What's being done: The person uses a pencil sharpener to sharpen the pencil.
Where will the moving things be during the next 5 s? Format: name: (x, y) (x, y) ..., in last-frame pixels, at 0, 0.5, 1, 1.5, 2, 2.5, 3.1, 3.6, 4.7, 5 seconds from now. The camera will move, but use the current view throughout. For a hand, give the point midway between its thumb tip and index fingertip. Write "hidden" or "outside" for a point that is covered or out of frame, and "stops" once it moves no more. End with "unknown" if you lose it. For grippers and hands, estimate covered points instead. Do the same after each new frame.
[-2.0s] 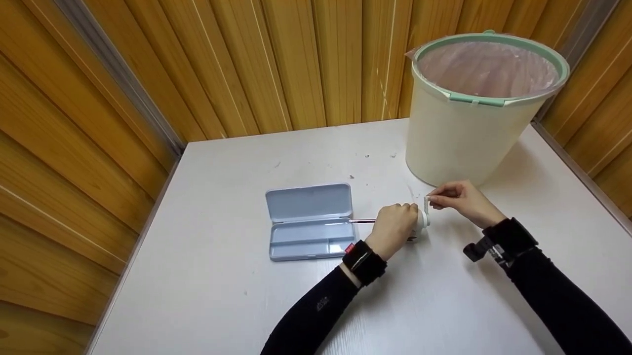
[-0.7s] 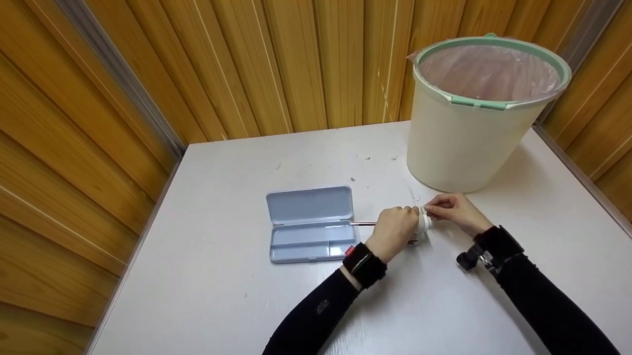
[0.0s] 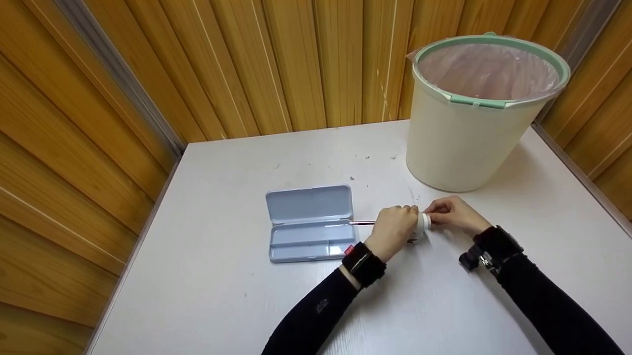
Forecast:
right hand: (431, 222) (435, 235) (436, 245) (439, 249) (442, 246) (443, 226) (439, 210) (434, 206) (432, 232) (435, 239)

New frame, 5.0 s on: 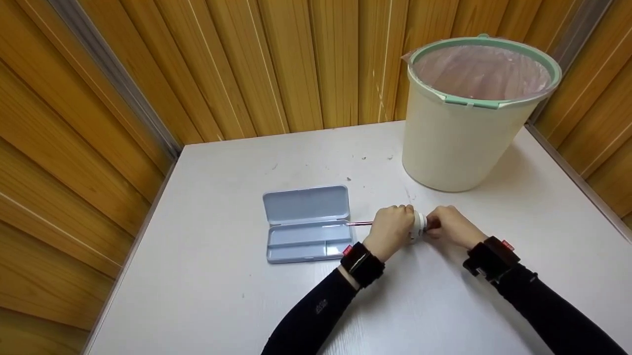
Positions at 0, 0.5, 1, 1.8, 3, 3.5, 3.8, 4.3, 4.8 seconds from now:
right hand: (431, 238) (435, 248) (438, 243) (435, 212) (429, 204) (428, 220) (430, 227) (428, 232) (428, 238)

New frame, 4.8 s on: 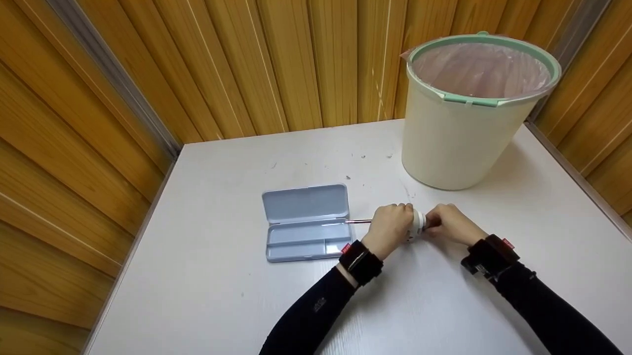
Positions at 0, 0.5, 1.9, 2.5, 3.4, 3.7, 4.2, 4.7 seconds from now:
white hand-crank pencil sharpener: (414, 223) (413, 223) (413, 223) (412, 223) (414, 223) (413, 223) (410, 224) (399, 225)
left hand: (410, 221) (410, 221) (409, 220) (410, 221) (410, 223) (411, 223) (414, 216) (379, 225)
right hand: (428, 237) (432, 242) (431, 205) (426, 208) (428, 233) (429, 235) (425, 228) (398, 219)

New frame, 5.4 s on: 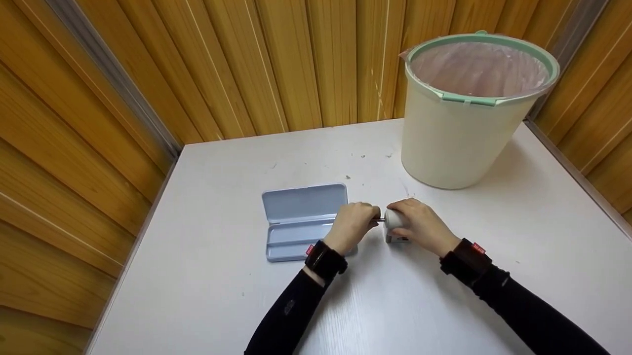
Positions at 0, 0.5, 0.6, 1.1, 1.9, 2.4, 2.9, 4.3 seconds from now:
red pencil: (377, 220) (377, 220) (377, 220) (369, 220) (343, 214) (334, 203) (333, 201) (307, 233)
left hand: (382, 226) (383, 227) (382, 226) (374, 226) (343, 221) (337, 211) (335, 211) (309, 236)

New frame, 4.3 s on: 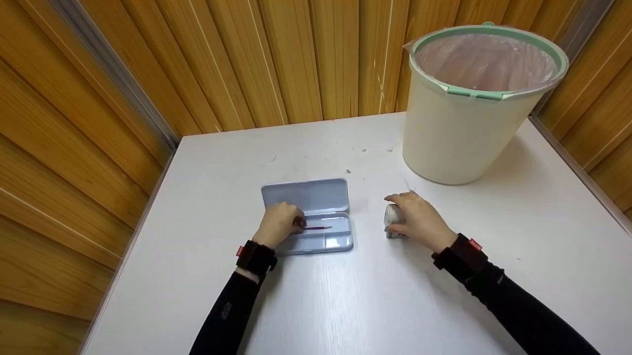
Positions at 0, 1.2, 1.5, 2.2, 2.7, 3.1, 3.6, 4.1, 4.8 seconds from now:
white hand-crank pencil sharpener: (395, 220) (402, 220) (402, 220) (395, 221) (395, 220) (393, 212) (396, 207) (394, 207) (389, 218)
red pencil: (306, 228) (290, 227) stops
light blue pencil case: (307, 217) (295, 216) stops
left hand: (308, 230) (271, 247) (269, 244) (359, 215) (390, 220) (390, 216) (396, 216) (390, 216) (388, 223)
right hand: (390, 218) (336, 234) (334, 234) (391, 217) (401, 220) (405, 211) (407, 203) (408, 197) (398, 220)

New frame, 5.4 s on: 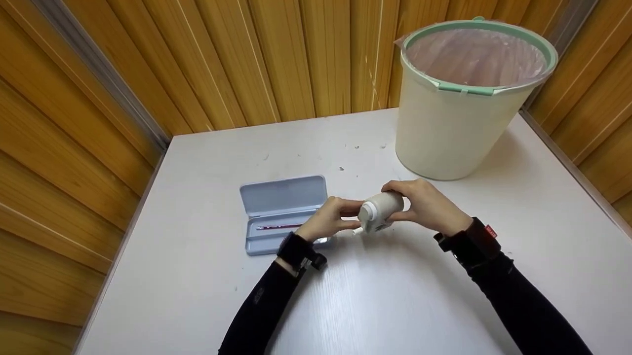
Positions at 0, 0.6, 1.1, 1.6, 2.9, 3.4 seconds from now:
white hand-crank pencil sharpener: (380, 210) (378, 205) (375, 203) (373, 199) (370, 200) (367, 198)
left hand: (374, 220) (378, 214) (373, 211) (369, 209) (367, 208) (363, 207)

